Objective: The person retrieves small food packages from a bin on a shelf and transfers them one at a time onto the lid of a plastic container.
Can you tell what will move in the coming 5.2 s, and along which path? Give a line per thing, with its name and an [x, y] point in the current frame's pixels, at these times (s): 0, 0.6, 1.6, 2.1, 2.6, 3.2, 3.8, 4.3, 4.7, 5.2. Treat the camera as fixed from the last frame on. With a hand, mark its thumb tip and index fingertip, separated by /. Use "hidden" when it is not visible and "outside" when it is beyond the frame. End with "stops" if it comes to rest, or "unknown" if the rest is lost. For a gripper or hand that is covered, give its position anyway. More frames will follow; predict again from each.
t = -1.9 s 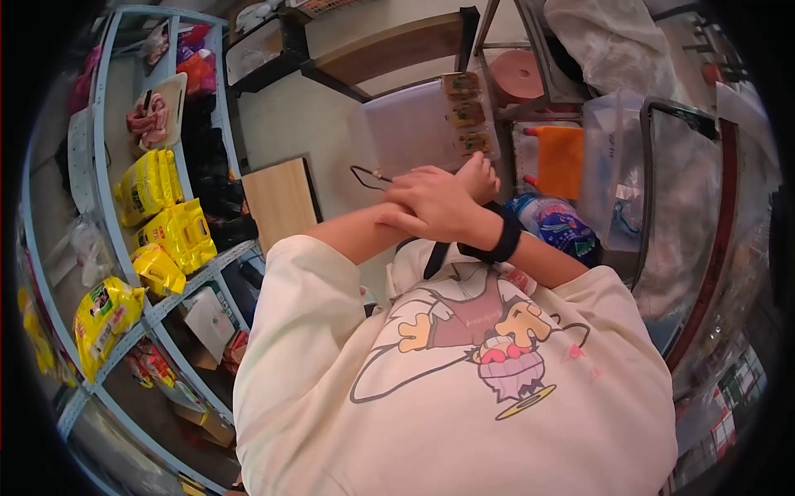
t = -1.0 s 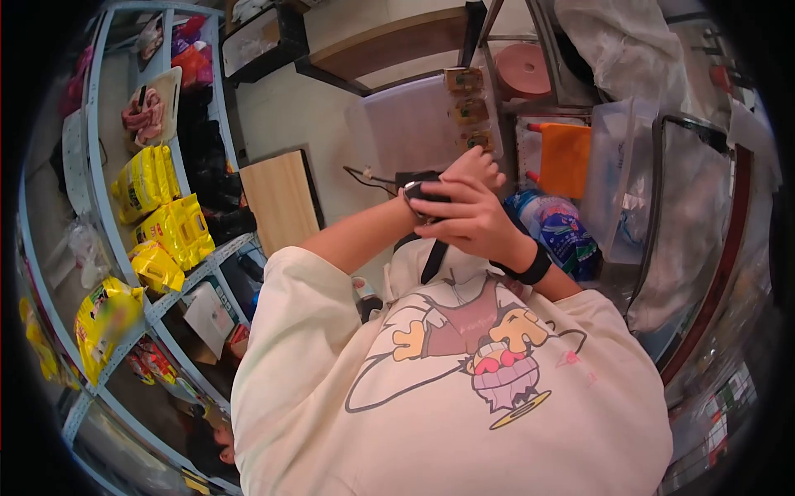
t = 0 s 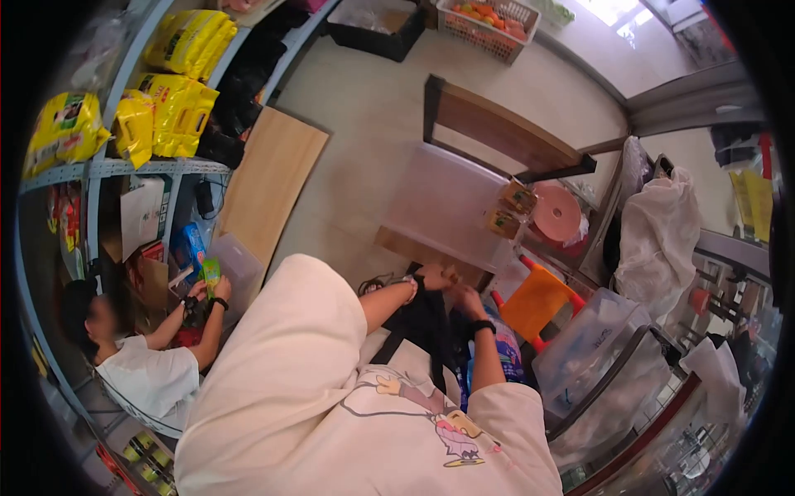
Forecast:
clear-wrapped golden pastry pack: [451, 278] [374, 369] [543, 462] [553, 441] [542, 460] stops
left hand: [452, 286]/[441, 280] [366, 374]/[359, 360] [458, 489]/[469, 483] [446, 485]/[455, 482] [391, 412]/[394, 405] [319, 323]/[321, 317] [358, 289]/[358, 285] [463, 230]/[461, 227] [509, 192]/[506, 178] [500, 219]/[491, 218]
right hand: [452, 287]/[448, 288] [379, 348]/[385, 331] [538, 469]/[540, 464] [548, 445]/[553, 444] [483, 477]/[497, 474] [273, 468]/[277, 462] [578, 389]/[553, 413] [593, 257]/[582, 266] [547, 211]/[545, 208] [524, 234]/[530, 232]

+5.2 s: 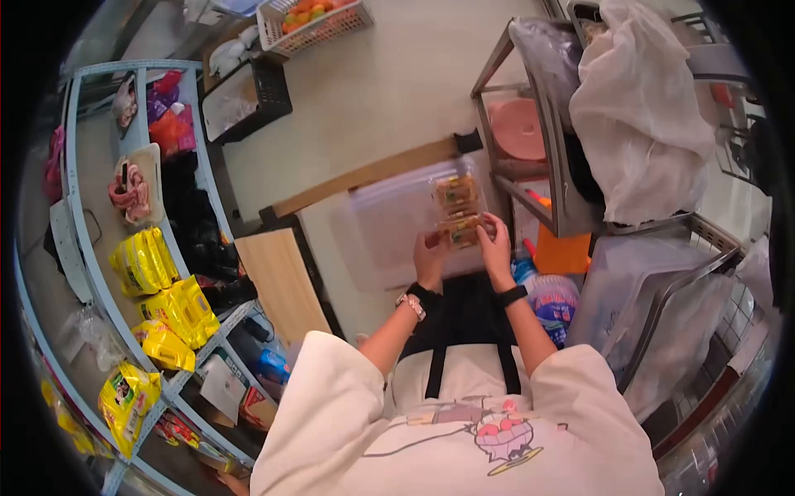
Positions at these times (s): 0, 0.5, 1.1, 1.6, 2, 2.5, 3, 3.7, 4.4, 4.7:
clear-wrapped golden pastry pack: [463, 231] [460, 224] [446, 322] [469, 446] [541, 472] [627, 422] [631, 399] [621, 399] [603, 441] [603, 441]
left hand: [447, 234]/[440, 235] [453, 229]/[437, 216] [435, 331]/[433, 315] [460, 465]/[467, 446] [538, 484]/[547, 466] [627, 428]/[633, 420] [633, 411]/[637, 403] [629, 409]/[630, 401] outside outside
right hand: [481, 229]/[488, 218] [466, 229]/[486, 208] [452, 341]/[465, 317] [471, 467]/[487, 444] [536, 489]/[553, 477] [624, 435]/[630, 424] [624, 409]/[639, 400] [635, 396]/[641, 389] [510, 481]/[517, 473] [425, 462]/[428, 454]

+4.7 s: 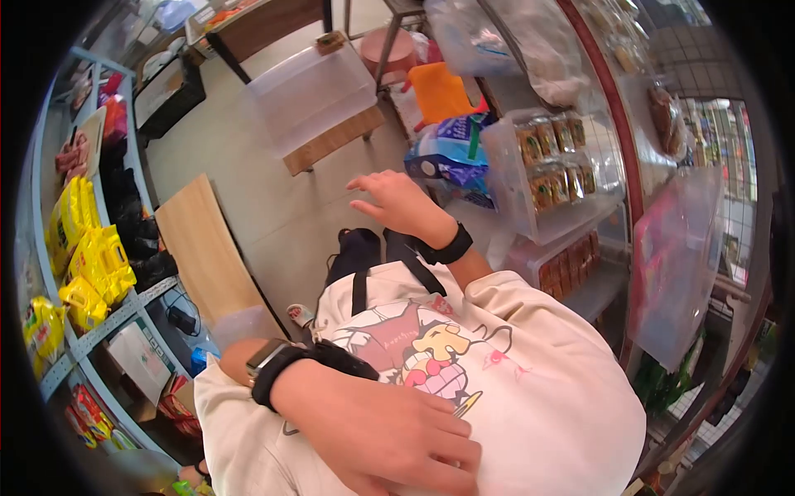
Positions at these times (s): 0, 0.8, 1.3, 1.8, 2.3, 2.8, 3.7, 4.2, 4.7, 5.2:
clear-wrapped golden pastry pack: [329, 42] [329, 42] [329, 42] [329, 42] [329, 42] [329, 42] [330, 56] [343, 85] [370, 145] [502, 140]
left hand: outside/[466, 492] outside unknown
right hand: [358, 204]/[358, 188] [320, 110]/[321, 108] [310, 165]/[309, 162] [327, 239]/[330, 240] [327, 240]/[309, 218] [369, 75]/[368, 77] [336, 55]/[342, 56] [349, 82]/[359, 87] [384, 151]/[391, 143] [520, 167]/[522, 147]

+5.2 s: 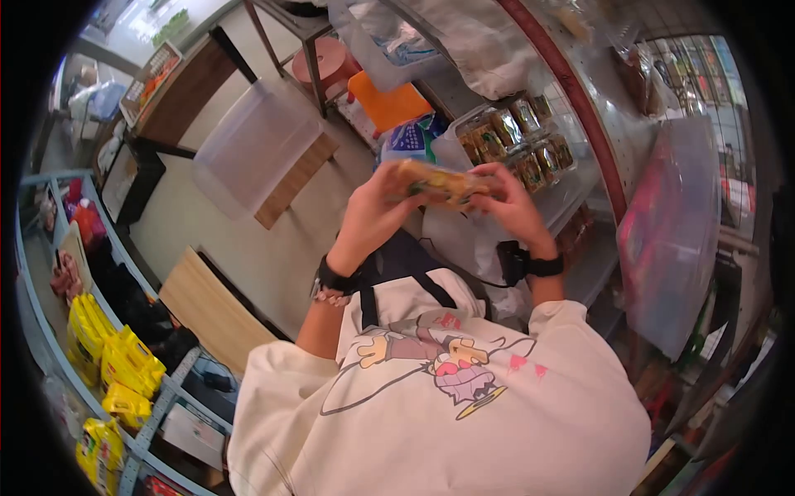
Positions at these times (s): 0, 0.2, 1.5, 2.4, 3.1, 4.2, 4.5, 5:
clear-wrapped golden pastry pack: [441, 184] [541, 145] hidden hidden hidden hidden hidden hidden
red snack packet: hidden hidden hidden hidden [662, 281] [662, 281] [677, 265] [707, 408]
left hand: [422, 195]/[413, 162] [521, 157]/[514, 135] [529, 159]/[531, 138] [533, 320]/[525, 310] [670, 334]/[694, 309] [647, 256]/[658, 220] [671, 268]/[684, 247] [694, 449]/[715, 437]
right hand: [472, 200]/[470, 174] [524, 161]/[526, 140] [579, 143]/[594, 134] [447, 346]/[455, 319] [584, 383]/[589, 370] [681, 325]/[672, 299] [683, 327]/[695, 279] [696, 425]/[710, 411]

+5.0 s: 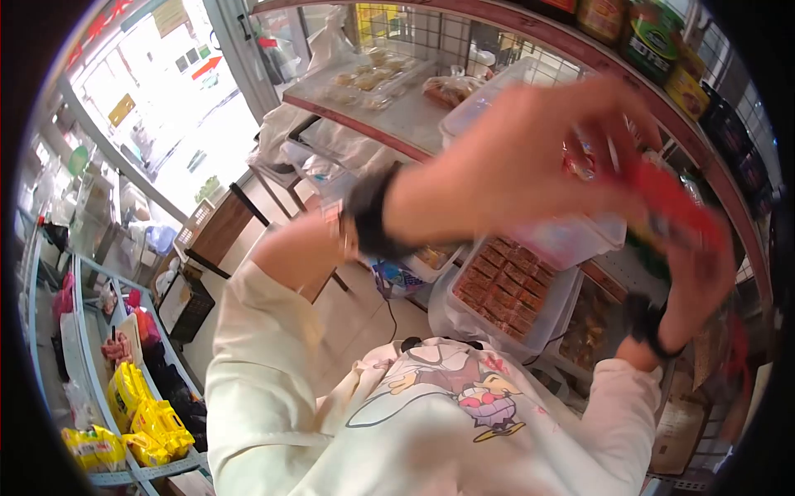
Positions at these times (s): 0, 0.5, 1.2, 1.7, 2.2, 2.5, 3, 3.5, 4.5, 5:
red snack packet: [665, 202] [423, 373] [251, 367] [201, 258] [273, 265] [279, 256] [269, 232] stops
left hand: [629, 215]/[638, 151] [365, 377]/[356, 343] [231, 375]/[221, 363] [190, 265]/[191, 267] [265, 264]/[271, 273] [276, 256]/[277, 260] [267, 239]/[269, 245] [280, 291]/[282, 299] [292, 324]/[296, 327] [322, 234]/[330, 231]
right hand: [670, 232]/[680, 198] [419, 407]/[414, 359] [253, 375]/[255, 351] [196, 245]/[205, 249] [272, 257]/[276, 261] [284, 254]/[284, 253] [275, 228]/[277, 224] [305, 238]/[305, 241] [282, 256]/[278, 256] [363, 240]/[354, 230]

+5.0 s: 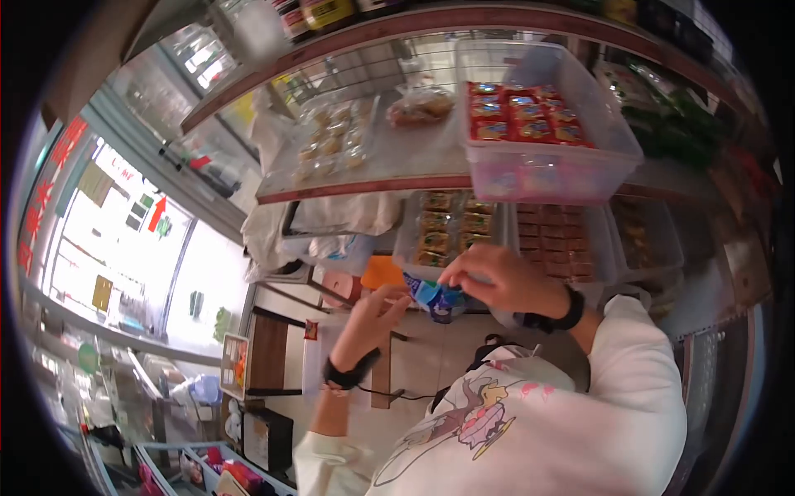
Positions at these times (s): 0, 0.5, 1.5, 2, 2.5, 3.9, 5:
red snack packet: hidden hidden [572, 104] [529, 277] [357, 384] [296, 327] [299, 340]
left hand: [404, 303]/[407, 295] [476, 124]/[462, 100] [571, 120]/[547, 103] [535, 314]/[513, 275] [367, 384]/[363, 381] [326, 343]/[326, 346] [391, 372]/[391, 368]
right hand: [465, 283]/[452, 280] [632, 113]/[624, 107] [603, 128]/[589, 109] [556, 258]/[563, 248] [383, 352]/[386, 349] [324, 322]/[327, 320] [387, 364]/[385, 359]

